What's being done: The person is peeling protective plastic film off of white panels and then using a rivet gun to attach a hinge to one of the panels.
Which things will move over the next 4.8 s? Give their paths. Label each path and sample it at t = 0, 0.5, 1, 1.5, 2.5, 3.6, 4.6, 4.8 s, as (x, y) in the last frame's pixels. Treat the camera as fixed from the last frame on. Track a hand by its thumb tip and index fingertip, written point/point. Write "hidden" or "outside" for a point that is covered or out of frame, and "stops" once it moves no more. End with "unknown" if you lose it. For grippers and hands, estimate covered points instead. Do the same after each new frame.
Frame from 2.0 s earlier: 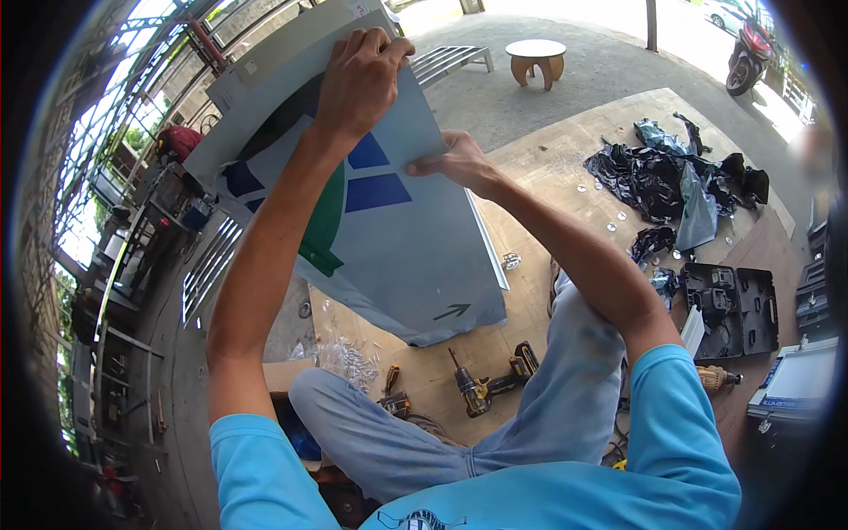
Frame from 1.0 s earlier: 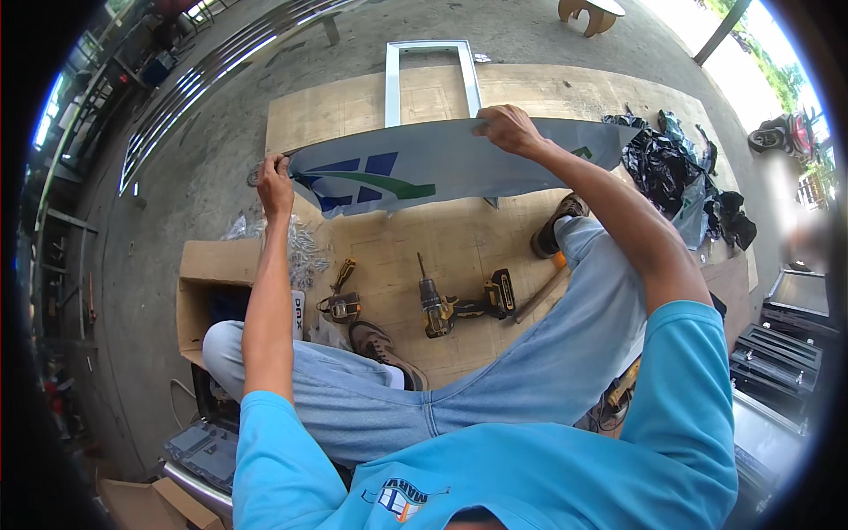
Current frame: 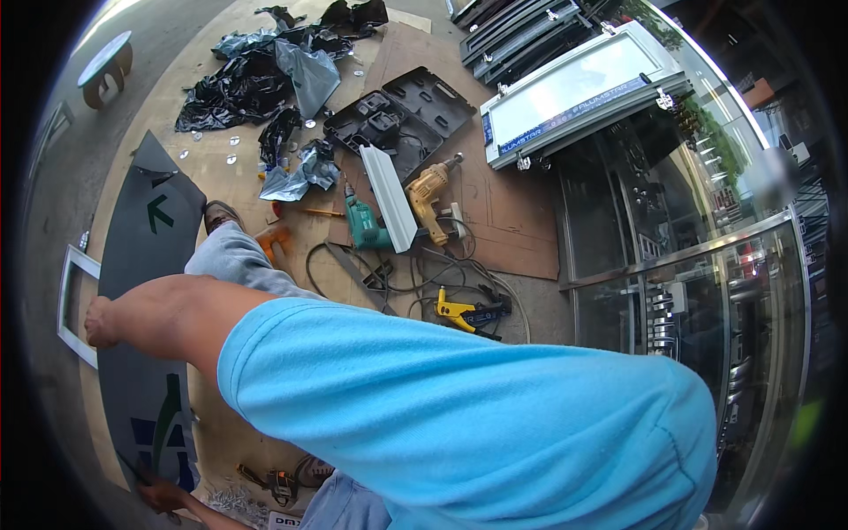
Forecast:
white panel with printed protective film: (148, 325) (138, 356) (144, 351) (139, 344) (138, 333) (146, 383) (87, 356) (125, 371)
left hand: (139, 464)/(141, 479) (142, 426)/(131, 446) (133, 407)/(116, 424) (135, 402)/(125, 408) (136, 358)/(132, 362) (142, 359)/(134, 346) (132, 470)/(127, 439) (127, 474)/(124, 449)
right hand: (106, 334)/(102, 334) (123, 257)/(117, 262) (119, 269)/(117, 267) (124, 204)/(119, 158) (138, 225)/(125, 210) (138, 245)/(137, 240) (43, 229)/(59, 220) (145, 284)/(158, 285)

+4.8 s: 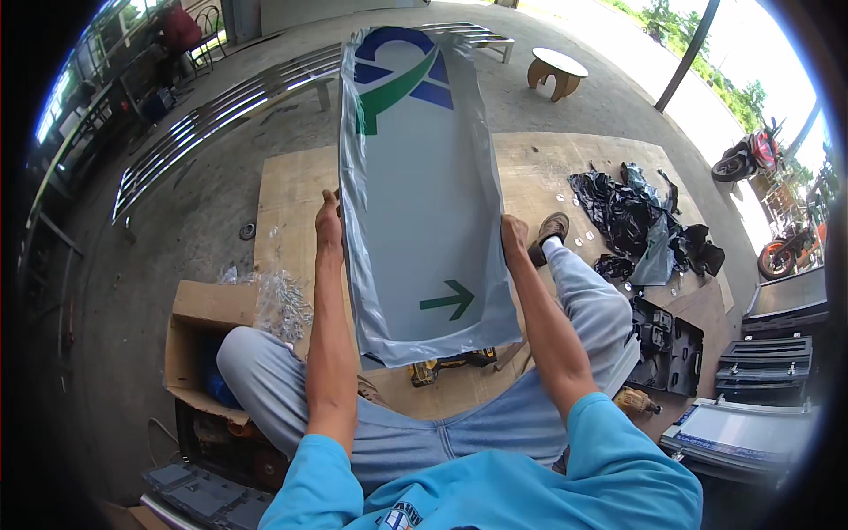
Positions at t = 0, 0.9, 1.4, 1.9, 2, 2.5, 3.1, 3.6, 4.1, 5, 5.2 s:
white panel with printed protective film: (421, 199) (413, 278) (420, 293) (413, 293) (414, 289) (415, 286) (423, 282) (419, 284) (419, 273) (417, 162) outside
white aluminium door frame with hinges: (406, 156) (406, 156) (406, 156) (406, 164) (408, 162) (406, 161) (407, 162) (401, 160) (407, 151) (403, 107) (402, 94)
left hand: (323, 191)/(341, 192) (352, 283)/(350, 277) (351, 284)/(356, 284) (355, 277)/(363, 278) (354, 275)/(363, 277) (347, 259)/(362, 259) (363, 244)/(373, 248) (362, 242)/(359, 236) (359, 235)/(359, 231) (308, 70)/(328, 67) (280, 19)/(313, 20)
right hand: (494, 208)/(493, 219) (460, 299)/(469, 305) (482, 311)/(483, 315) (474, 257)/(469, 263) (473, 256)/(469, 261) (475, 262)/(471, 260) (479, 260)/(480, 252) (480, 290)/(485, 294) (480, 272)/(481, 273) (493, 117)/(490, 108) (552, 62)/(555, 47)

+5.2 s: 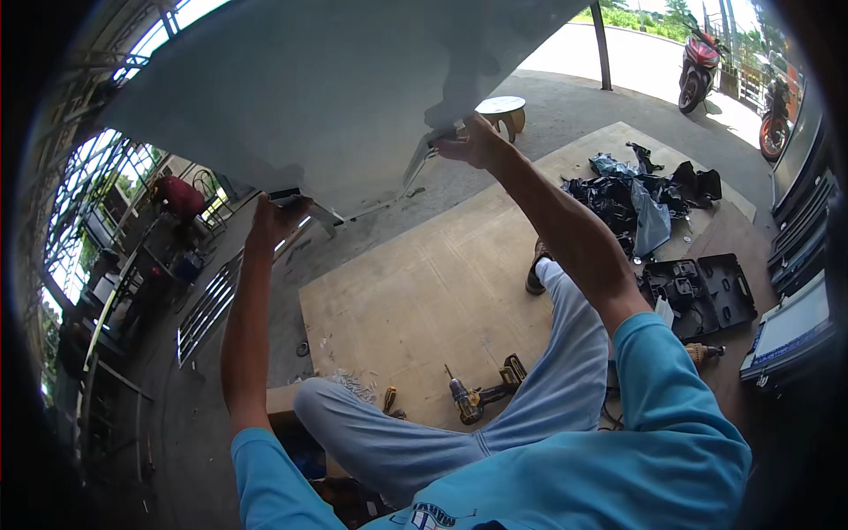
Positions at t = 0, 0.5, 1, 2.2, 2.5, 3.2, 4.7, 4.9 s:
white panel with printed protective film: (344, 99) (339, 151) (355, 212) (345, 213) (358, 213) (345, 226) (346, 216) (341, 214)
white aluminium door frame with hinges: (384, 201) (375, 232) (377, 234) (369, 225) (376, 225) (343, 238) (372, 225) (381, 216)
short white aluminium rail: (626, 322) (626, 322) (626, 322) hidden hidden hidden (478, 78) (380, 67)
left hand: (277, 185)/(296, 179) (261, 193)/(287, 201) (248, 184)/(273, 197) (257, 173)/(236, 174) (255, 170)/(253, 173) (254, 200)/(247, 184) (251, 174)/(244, 173) (252, 180)/(245, 173)
right hand: (438, 139)/(439, 126) (418, 86)/(422, 88) (390, 69)/(386, 93) (378, 103)/(377, 89) (378, 134)/(384, 85) (495, 251)/(496, 234) (548, 83)/(539, 57) (412, 40)/(397, 10)

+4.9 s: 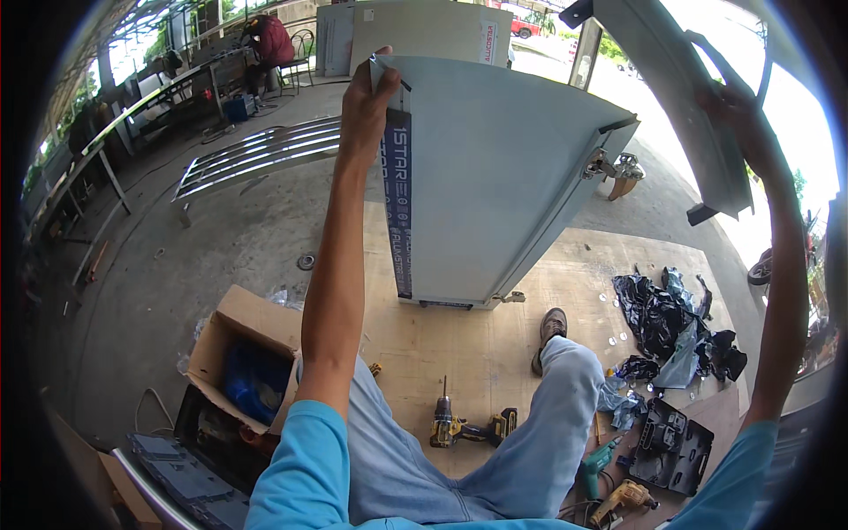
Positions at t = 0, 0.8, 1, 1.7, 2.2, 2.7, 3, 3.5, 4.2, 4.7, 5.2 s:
white panel with printed protective film: (484, 185) (475, 174) (481, 173) (483, 170) (472, 170) (470, 166) (483, 157) (483, 166) (488, 181) (498, 174) (489, 173)
white aluminium door frame with hinges: (484, 195) (476, 183) (482, 183) (481, 179) (471, 178) (468, 174) (481, 165) (480, 175) (488, 189) (497, 183) (489, 182)
short white aluminium rail: (678, 93) (603, 8) (575, 27) (527, 44) (523, 54) (548, 42) (525, 47) (504, 47) (519, 54) (520, 45) (525, 51)
left hand: (403, 65)/(390, 51) (413, 70)/(394, 49) (406, 67)/(396, 49) (384, 57)/(403, 58) (395, 57)/(397, 53) (450, 78)/(377, 40) (445, 69)/(387, 40) (423, 66)/(381, 42) (410, 64)/(375, 39) (413, 62)/(377, 40) (405, 61)/(373, 41)
right hand: (705, 94)/(699, 47) (618, 14)/outside (629, 24)/(630, 11) (529, 21)/outside (527, 23)/outside (548, 8)/outside (533, 20)/outside (525, 34)/(499, 5) (632, 80)/(629, 66) (639, 57)/(628, 47) (634, 49)/(612, 51)

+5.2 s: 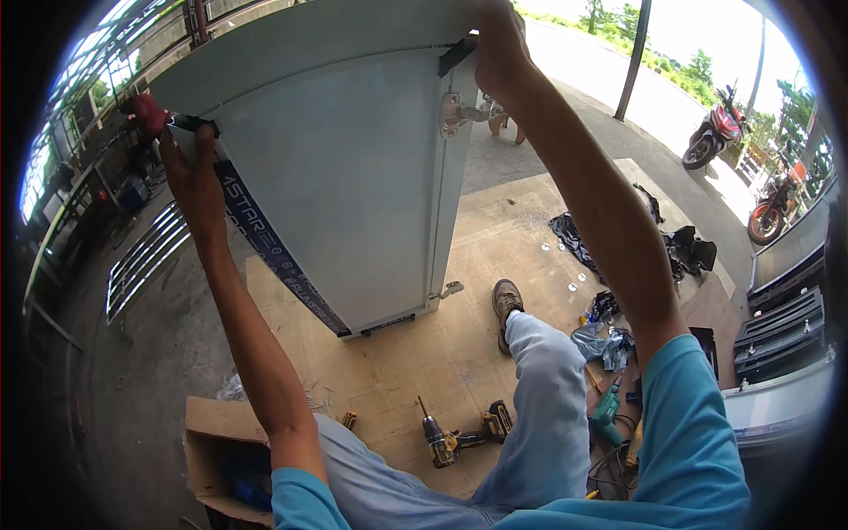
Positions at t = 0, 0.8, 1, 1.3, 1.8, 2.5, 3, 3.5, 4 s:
white panel with printed protective film: (351, 199) (347, 216) (362, 212) (355, 210) (350, 210) (364, 252) (390, 279) (413, 253) (387, 265)
white aluminium door frame with hinges: (355, 209) (351, 225) (366, 221) (359, 220) (353, 220) (361, 261) (390, 285) (414, 261) (390, 272)
short white aluminium rail: (318, 42) (313, 74) (333, 63) (328, 60) (328, 52) (138, 75) (214, 158) (356, 91) (261, 92)
left hand: (204, 122)/(174, 112) (186, 85)/(198, 89) (186, 83)/(204, 91) (188, 72)/(210, 77) (173, 82)/(196, 84) (123, 28)/(140, 39) (164, 69)/(185, 67) (205, 61)/(232, 59) (181, 66)/(204, 67)
right hand: outside (445, 4)/(435, 4) outside outside (464, 174)/(515, 146) (437, 231)/(468, 202) (470, 276)/(493, 237) (484, 267)/(515, 240) (467, 275)/(499, 242)

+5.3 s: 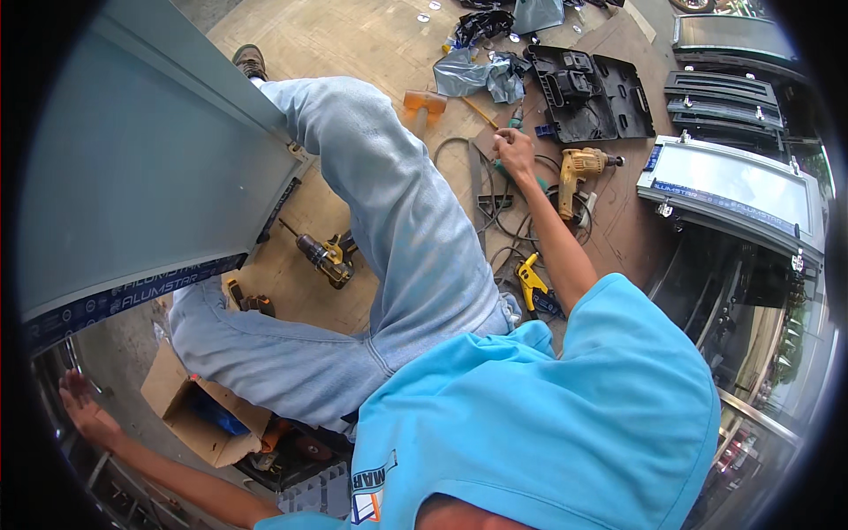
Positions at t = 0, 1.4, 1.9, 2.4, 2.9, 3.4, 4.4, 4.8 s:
white panel with printed protective film: (152, 172) (152, 172) (152, 172) (152, 172) (152, 172) (152, 172) (71, 165) (54, 170)
white aluminium door frame with hinges: (166, 182) (166, 182) (166, 182) (166, 182) (166, 182) (166, 182) (88, 166) (74, 172)
yellow hand rivet gun: (534, 285) hidden (528, 60) (201, 459) (269, 369) (254, 323) hidden hidden
small metal rivet: hidden hidden hidden (100, 388) (105, 240) (142, 233) hidden hidden
left hand: (64, 392)/(64, 374) (214, 286)/(209, 288) (198, 297)/(191, 296) (83, 407)/(80, 387) (70, 267)/(83, 240) (109, 249)/(121, 231) unknown
right hand: (496, 137)/(495, 135) (498, 164)/(506, 153) (530, 81)/(539, 82) (250, 376)/(227, 332) (308, 290)/(277, 247) (302, 267)/(273, 246) unknown

